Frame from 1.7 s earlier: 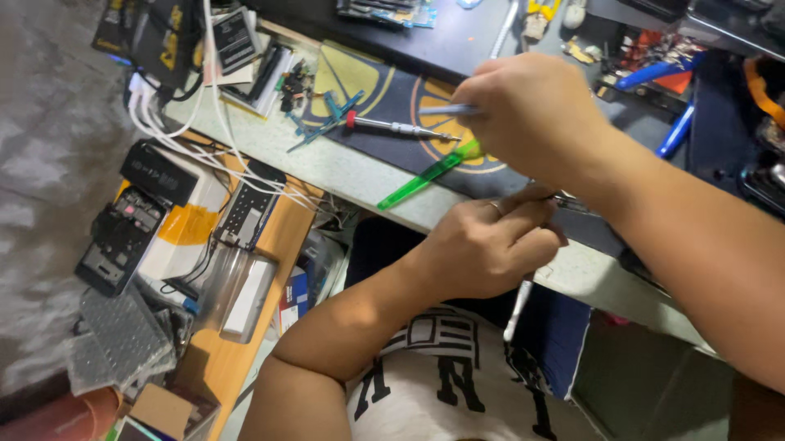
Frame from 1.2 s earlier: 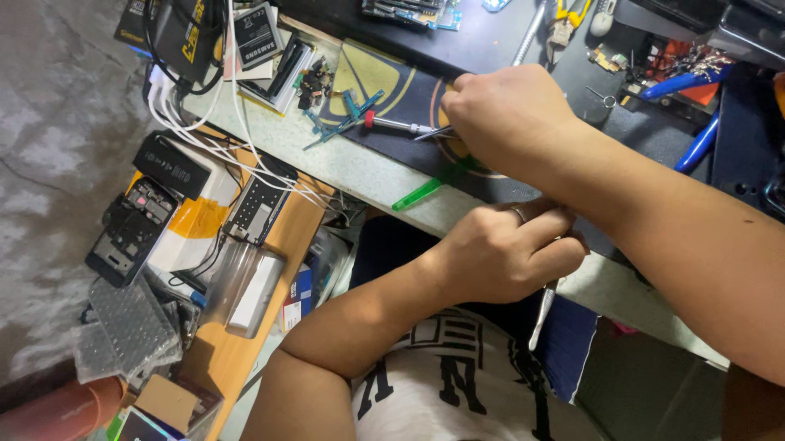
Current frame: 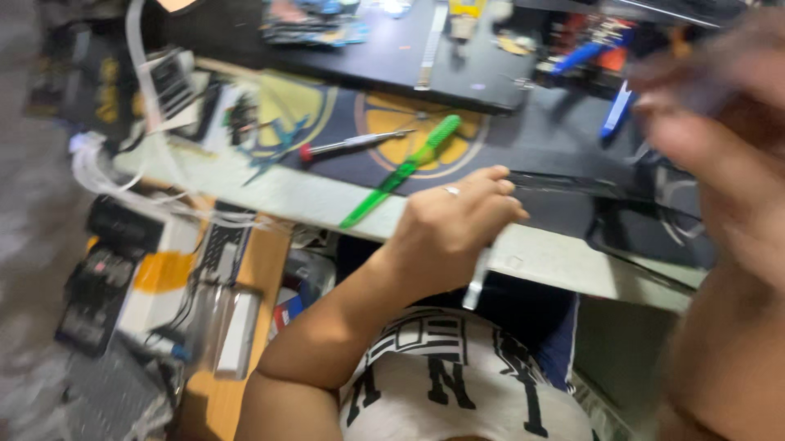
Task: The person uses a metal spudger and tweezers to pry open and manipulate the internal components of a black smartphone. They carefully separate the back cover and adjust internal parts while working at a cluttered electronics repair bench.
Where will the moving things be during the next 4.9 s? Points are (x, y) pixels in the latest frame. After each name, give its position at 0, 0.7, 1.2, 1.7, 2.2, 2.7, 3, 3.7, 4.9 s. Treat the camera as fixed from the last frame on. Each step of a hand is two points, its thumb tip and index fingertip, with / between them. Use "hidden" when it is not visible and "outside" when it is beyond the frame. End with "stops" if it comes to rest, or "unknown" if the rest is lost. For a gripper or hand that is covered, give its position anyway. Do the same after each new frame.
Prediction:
light blue tweezers: (705, 88) (683, 216) (672, 249) (701, 250) (627, 234) (592, 244) (568, 260) (590, 260) (553, 264)
metal spudger: (481, 263) (462, 221) (466, 214) (471, 209) (471, 210) (477, 209) (482, 206) (485, 198) (483, 190)
left hand: (498, 217)/(514, 208) (513, 199)/(504, 189) (502, 201)/(502, 188) (508, 197)/(502, 188) (514, 197)/(498, 195) (516, 196)/(500, 195) (513, 201)/(494, 196) (516, 198)/(498, 193) (517, 195)/(494, 189)
right hand: (652, 125)/(651, 112) (640, 227)/(660, 210) (674, 267)/(672, 225) (655, 250)/(657, 224) (603, 215)/(607, 209) (574, 215)/(572, 210) (531, 229)/(552, 222) (567, 229)/(576, 228) (517, 231)/(535, 225)

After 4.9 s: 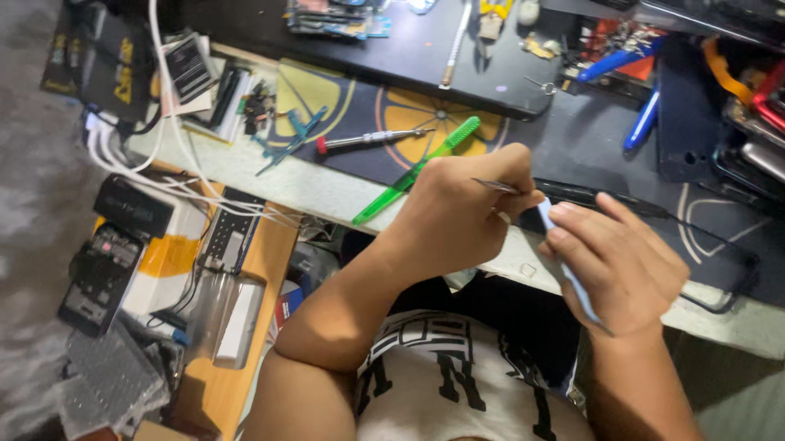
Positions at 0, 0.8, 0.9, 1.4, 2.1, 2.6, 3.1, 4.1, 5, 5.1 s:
light blue tweezers: (572, 267) (603, 215) (607, 214) (613, 200) (607, 197) (617, 170) (612, 172) stops
metal spudger: (503, 187) (471, 171) (464, 167) (462, 161) (482, 110) (448, 161) (433, 170) (457, 128) (435, 159) (436, 161)
black smartphone: (597, 198) (558, 192) (546, 189) (544, 183) (539, 183) (541, 169) stops
left hand: (539, 194)/(515, 187) (523, 186)/(501, 180) (517, 183)/(494, 181) (516, 178)/(499, 172) (533, 161)/(501, 148) (502, 171)/(494, 168) (495, 175)/(486, 174) (518, 162)/(492, 156) (493, 171)/(485, 164) (495, 174)/(484, 167)
right hand: (534, 231)/(555, 227) (557, 185)/(569, 188) (560, 183)/(570, 186) (569, 176)/(574, 182) (559, 175)/(564, 179) (564, 156)/(570, 172) (559, 157)/(569, 168) stops

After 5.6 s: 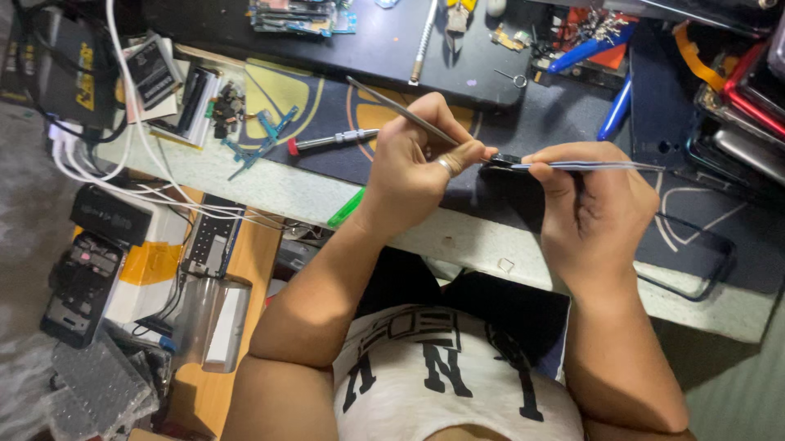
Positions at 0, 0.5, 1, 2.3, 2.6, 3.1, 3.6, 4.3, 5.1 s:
light blue tweezers: (589, 165) (583, 173) (589, 157) (582, 162) (580, 164) (588, 145) (594, 155) (594, 172) (633, 211)
metal spudger: (415, 118) (424, 106) (407, 159) (442, 147) (474, 127) (424, 139) (441, 150) (478, 89) (468, 103)
black smartphone: (513, 163) (511, 166) (512, 158) (508, 163) (513, 164) (512, 154) (526, 159) (529, 168) (552, 173)
left hand: (481, 145)/(461, 143) (487, 143)/(463, 138) (468, 161)/(458, 157) (485, 163)/(467, 160) (490, 155)/(483, 144) (481, 152)/(477, 147) (501, 160)/(490, 155) (526, 146)/(498, 130) (521, 145)/(491, 132)
right hand: (533, 149)/(543, 163) (531, 154)/(540, 163) (540, 150)/(549, 161) (528, 152)/(541, 162) (527, 149)/(541, 160) (539, 145)/(545, 161) (542, 145)/(554, 159) (546, 160)/(556, 168) (598, 194)/(611, 183)

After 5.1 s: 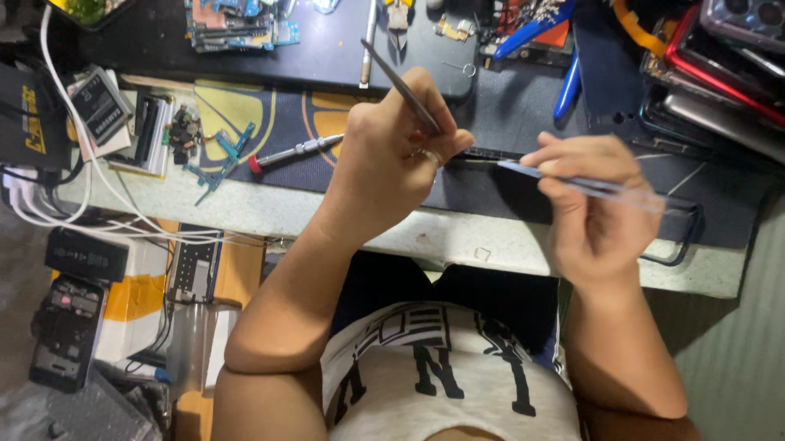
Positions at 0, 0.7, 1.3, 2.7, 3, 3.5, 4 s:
light blue tweezers: (584, 186) (531, 213) (520, 201) (527, 219) (546, 192) (544, 162) (550, 160)
metal spudger: (410, 97) (419, 97) (429, 98) (415, 119) (423, 133) (385, 163) (433, 163)
black smartphone: (503, 157) (496, 153) (489, 153) (497, 162) (490, 164) (482, 158) (489, 159)
left hand: (469, 133)/(437, 123) (471, 134)/(438, 119) (471, 137)/(439, 120) (466, 148)/(437, 136) (464, 152)/(434, 144) (457, 158)/(439, 156) (478, 165)/(457, 157)
right hand: (547, 173)/(560, 160) (495, 182)/(507, 177) (494, 174)/(497, 168) (486, 194)/(506, 189) (504, 168)/(520, 168) (510, 153)/(518, 160) (509, 150)/(519, 163)

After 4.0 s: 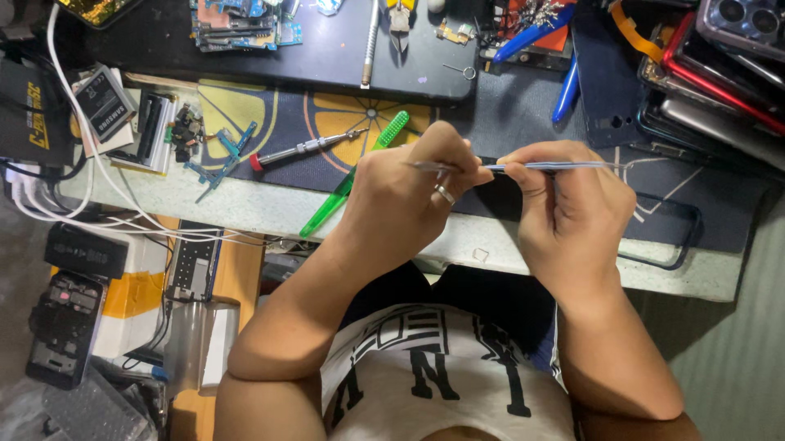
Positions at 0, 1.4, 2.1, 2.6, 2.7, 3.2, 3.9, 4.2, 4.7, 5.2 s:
light blue tweezers: (553, 165) (597, 209) (535, 228) (554, 181) (585, 163) (587, 141) (588, 145) (588, 145) (595, 150) (594, 154)
metal spudger: (437, 168) (449, 131) (466, 136) (470, 140) (478, 126) (412, 163) (449, 156) (447, 151) (417, 180) (456, 291)
black smartphone: (493, 164) (520, 174) (503, 176) (500, 175) (506, 176) (503, 166) (513, 170) (516, 173) stops
left hand: (481, 170)/(461, 162) (487, 155)/(459, 148) (481, 157)/(463, 145) (483, 156)/(465, 138) (486, 156)/(467, 141) (476, 166)/(455, 163) (500, 169)/(476, 166) (504, 163)/(478, 160) (491, 178)/(472, 173) (500, 218)/(494, 212)
right hand: (512, 155)/(522, 168) (559, 188)/(557, 192) (528, 202)/(513, 195) (540, 164)/(541, 164) (552, 150)/(553, 155) (546, 142)/(552, 150) (542, 147)/(550, 153) (544, 146)/(551, 155) (554, 153)/(559, 155) (550, 153)/(555, 161)

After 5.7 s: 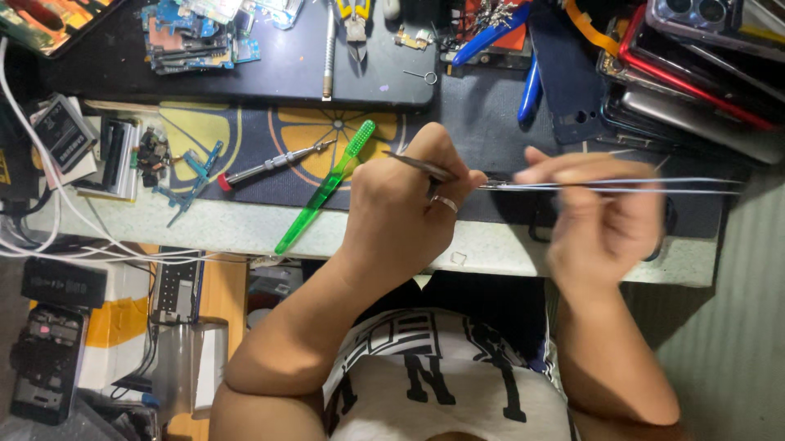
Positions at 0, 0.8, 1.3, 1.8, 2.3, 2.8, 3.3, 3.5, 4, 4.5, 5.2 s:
light blue tweezers: (613, 185) (539, 258) (537, 254) (584, 188) (595, 153) (586, 135) (596, 163) (706, 200) (558, 259) (538, 253) (542, 246)
metal spudger: (428, 168) (424, 170) (446, 173) (450, 183) (412, 187) (430, 235) (469, 153) (464, 143) (462, 156) (463, 158) (476, 160)
black smartphone: (500, 180) (517, 175) (507, 180) (500, 180) (494, 174) (503, 165) (528, 172) (534, 171) (535, 173) (535, 171) (523, 181)
left hand: (479, 170)/(451, 175) (477, 167)/(448, 177) (478, 176)/(452, 181) (477, 181)/(451, 184) (467, 182)/(451, 182) (474, 196)/(489, 192) (511, 166)/(486, 165) (518, 162)/(487, 159) (517, 164)/(486, 161) stops
right hand: (572, 180)/(581, 170) (500, 231)/(524, 222) (516, 223)/(524, 222) (553, 171)/(562, 171) (556, 146)/(557, 152) (545, 134)/(548, 146) (561, 162)/(561, 163) (696, 195)/(693, 184) (525, 230)/(548, 218) (517, 221)/(532, 216) (518, 215)/(530, 210)

